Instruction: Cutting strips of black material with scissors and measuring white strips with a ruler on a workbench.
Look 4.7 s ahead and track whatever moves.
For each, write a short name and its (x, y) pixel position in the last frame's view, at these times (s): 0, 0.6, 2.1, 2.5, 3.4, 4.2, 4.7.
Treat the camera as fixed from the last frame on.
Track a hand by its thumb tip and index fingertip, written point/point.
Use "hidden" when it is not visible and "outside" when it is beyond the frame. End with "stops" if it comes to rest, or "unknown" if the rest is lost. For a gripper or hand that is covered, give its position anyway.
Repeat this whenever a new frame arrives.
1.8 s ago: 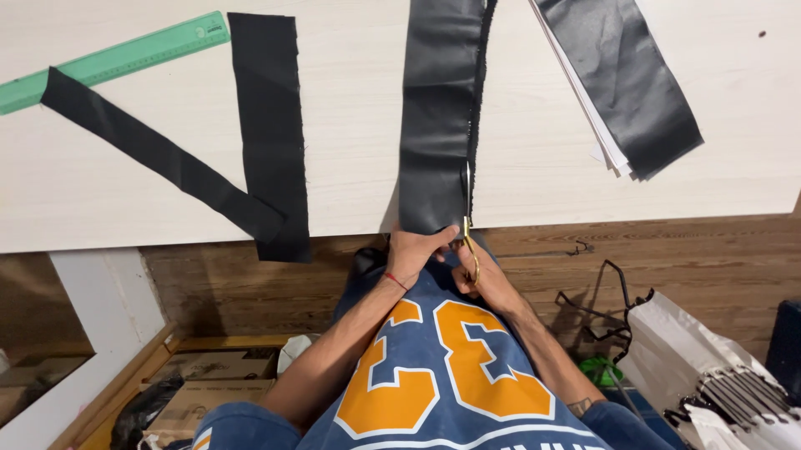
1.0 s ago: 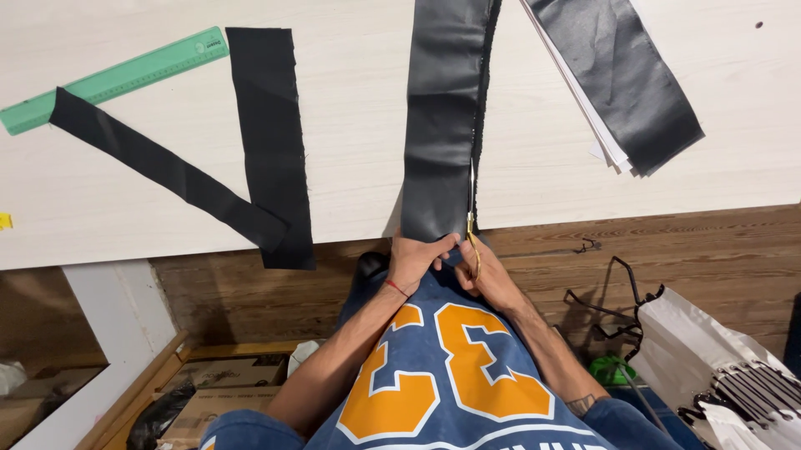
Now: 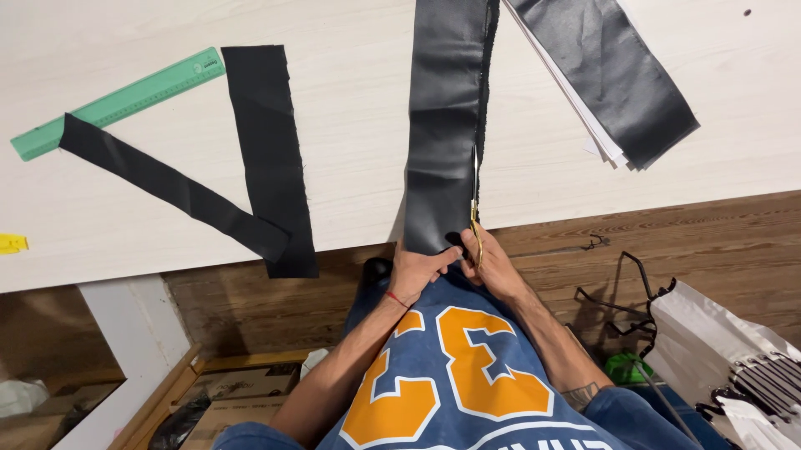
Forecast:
gold-handled scissors: (474, 207) (473, 203) (470, 203) (472, 198) (471, 200) (474, 185) (483, 180)
long black leather strip: (444, 120) (444, 123) (440, 132) (441, 136) (440, 137) (440, 148) (448, 149)
left hand: (460, 249)/(447, 266) (457, 250)/(443, 264) (458, 263)/(440, 274) (458, 267)/(439, 279) (453, 265)/(435, 276) (453, 271)/(436, 288) (447, 278)/(425, 233)
right hand: (465, 228)/(457, 241) (469, 220)/(462, 241) (462, 218)/(445, 216) (459, 216)/(448, 223) (467, 217)/(452, 228) (466, 201)/(455, 209) (495, 180)/(492, 234)

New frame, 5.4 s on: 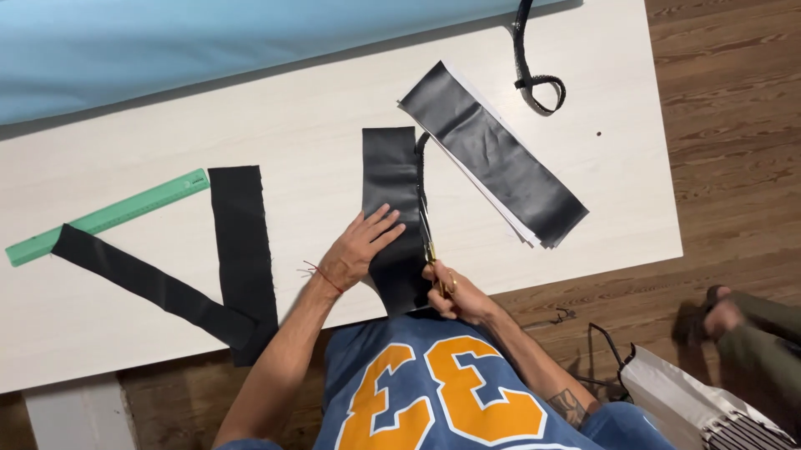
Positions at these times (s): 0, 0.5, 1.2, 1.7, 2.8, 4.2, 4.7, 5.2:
gold-handled scissors: (429, 250) (425, 260) (423, 257) (424, 253) (427, 247) (429, 240) (429, 234) (430, 226)
long black leather strip: (394, 219) (387, 226) (388, 227) (388, 229) (389, 234) (387, 237) stops
left hand: (395, 250)/(408, 225) (389, 264)/(405, 241) (386, 266)/(406, 247) (389, 275)/(406, 253) (389, 282)/(407, 262) (381, 292)/(401, 272) (379, 293)/(401, 274) (380, 300)/(401, 279)
right hand: (441, 257)/(423, 283) (424, 269)/(411, 284) (414, 270)/(407, 281) (418, 263)/(407, 275) (422, 259)/(410, 271) (424, 252)/(416, 262) (422, 248)/(415, 255) (423, 238)/(417, 252)

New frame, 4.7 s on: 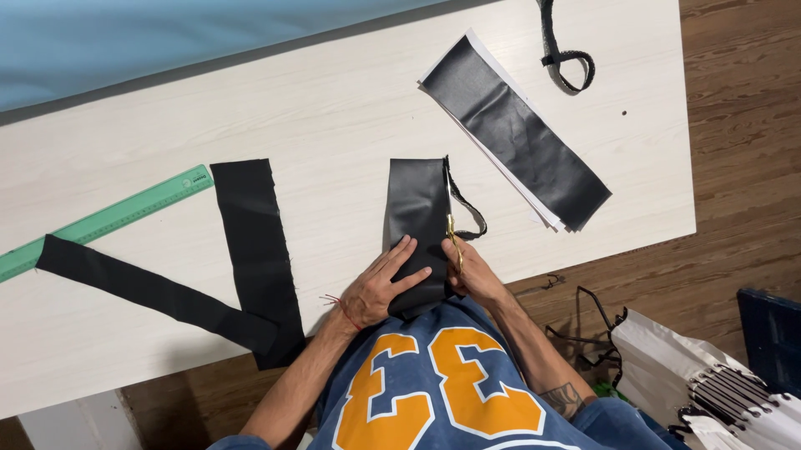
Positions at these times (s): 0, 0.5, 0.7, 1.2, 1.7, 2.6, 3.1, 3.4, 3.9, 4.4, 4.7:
gold-handled scissors: (451, 222) (454, 216) (463, 206) (465, 230) (617, 194) (670, 291) (638, 205) (624, 172) (621, 186) stops
long black leather strip: (418, 235) (418, 238) (414, 238) (359, 213) stops
thin black offcut: (479, 220) (479, 220) (479, 220) (479, 220) (507, 226) (575, 31) stops
wide black leather strip: (514, 131) (514, 131) (514, 131) (514, 131) (514, 131) (514, 131) (507, 140) (384, 62) (67, 171) (145, 245) (200, 298)
wide black leather strip: hidden hidden hidden hidden hidden hidden (565, 214) (565, 214) (506, 146) (561, 144) (548, 143)
left hand: (412, 290)/(432, 270) (412, 297)/(432, 274) (414, 298)/(430, 274) (359, 245)/(377, 221) (454, 237)/(489, 205) (560, 126)/(577, 101) (524, 200)/(531, 186) (348, 85)/(333, 77) outside unknown
right hand: (445, 238)/(435, 244) (448, 229)/(439, 242) (463, 215)/(453, 236) (461, 250)/(464, 263) (588, 219)/(598, 210) (649, 303)/(643, 299) (616, 224)/(622, 222) (617, 202)/(635, 184) (562, 219)/(596, 189) (636, 165)/(631, 159) (614, 169)/(601, 203)

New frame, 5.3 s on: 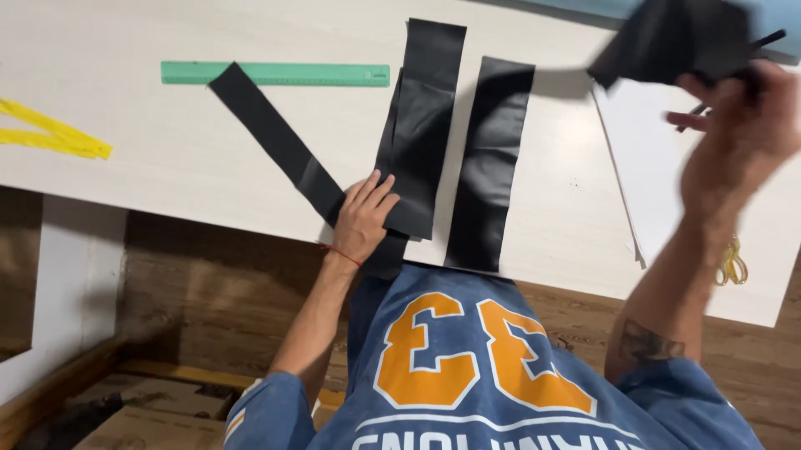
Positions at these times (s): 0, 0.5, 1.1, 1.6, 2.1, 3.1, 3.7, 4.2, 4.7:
wide black leather strip: (682, 40) (425, 132) (477, 153) (464, 167) (465, 179) (468, 166) (468, 166) (468, 166) (456, 159)
stack of white strips: (645, 169) (645, 169) (645, 169) (647, 153) (628, 166) (629, 166) (635, 160) (654, 150) (649, 146)
single white strip: hidden hidden hidden hidden hidden (617, 171) (616, 162) (631, 155) (563, 154)
left hand: (374, 204)/(397, 197) (402, 183)/(411, 177) (381, 228)/(400, 222) (447, 243)/(457, 215) (474, 225)/(471, 177) (587, 216)/(591, 174) (596, 223)/(599, 168) (608, 212)/(619, 157) (510, 183)/(508, 146)
right hand: (731, 90)/(730, 76) (478, 220)/(464, 210) (512, 83)/(516, 63) (630, 184)/(689, 160) (629, 181)/(662, 171) (637, 184)/(654, 166) (636, 184)/(658, 160) (654, 181)/(672, 156) (579, 182)/(602, 151)

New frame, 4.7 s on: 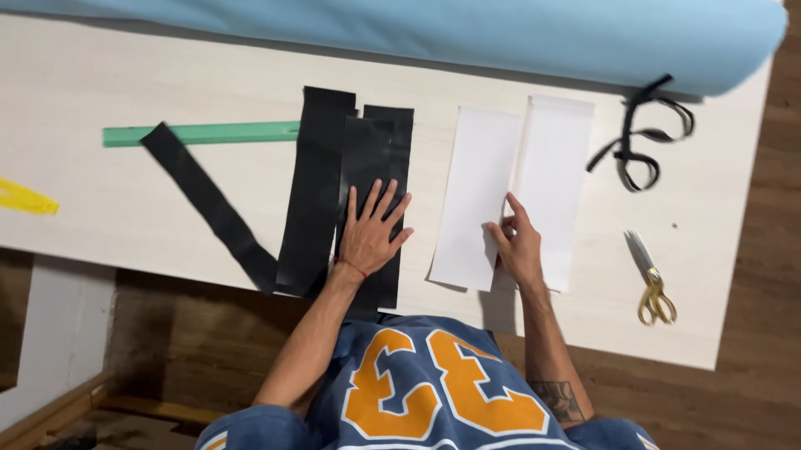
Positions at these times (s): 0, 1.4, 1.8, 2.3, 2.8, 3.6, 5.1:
long black leather strip: (402, 181) (402, 181) (402, 181) (402, 181) (402, 181) (305, 149) (297, 153)
wide black leather strip: (314, 185) (314, 185) (314, 185) (314, 185) (314, 185) (213, 141) (198, 131)
wide black leather strip: (367, 206) (338, 191) (338, 191) (338, 191) (338, 191) (270, 170) (256, 154)
green ruler: (210, 132) (36, 17) (124, 115) (405, 211) (421, 244) (481, 273) (404, 270)
single white strip: (476, 198) (432, 197) (432, 197) (432, 197) (432, 197) (432, 197) (366, 196)
small red marker: hidden hidden outside outside (481, 110) hidden hidden
left hand: (414, 229)/(412, 194) (55, 29)/(67, 26) (174, 135)/(165, 128) (402, 215)/(402, 212) (409, 233)/(416, 222) (337, 258)/(345, 215) (356, 279)/(362, 253)
right hand: (489, 225)/(511, 195) (451, 183)/(468, 163) outside outside (496, 103)/(491, 106) (488, 297)/(488, 294) (414, 284)/(418, 281)

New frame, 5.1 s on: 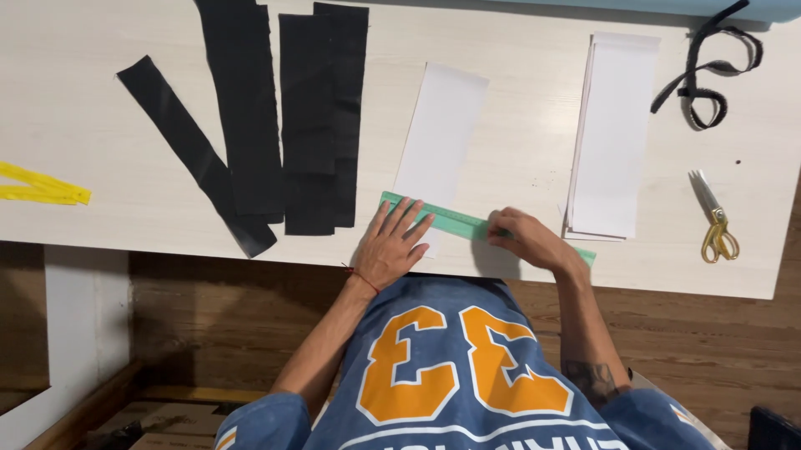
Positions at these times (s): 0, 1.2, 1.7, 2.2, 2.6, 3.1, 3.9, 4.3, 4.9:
green ruler: (486, 230) (502, 218) stops
small red marker: hidden hidden hidden hidden hidden hidden hidden (488, 237) (450, 188)
left hand: (432, 244)/(436, 216) (444, 235)/(453, 207) (443, 234)/(454, 206) (443, 235)/(454, 206) (443, 235)/(453, 207) (444, 237)/(454, 207) (446, 237)/(454, 207) (447, 237)/(454, 208) (443, 250)/(439, 223)
right hand: (490, 244)/(492, 240) (479, 232)/(480, 229) (479, 231)/(480, 228) (478, 232)/(479, 230) (479, 232)/(479, 230) (479, 232)/(480, 230) (479, 232)/(480, 230) (493, 211)/(495, 205) (445, 184)/(448, 180)

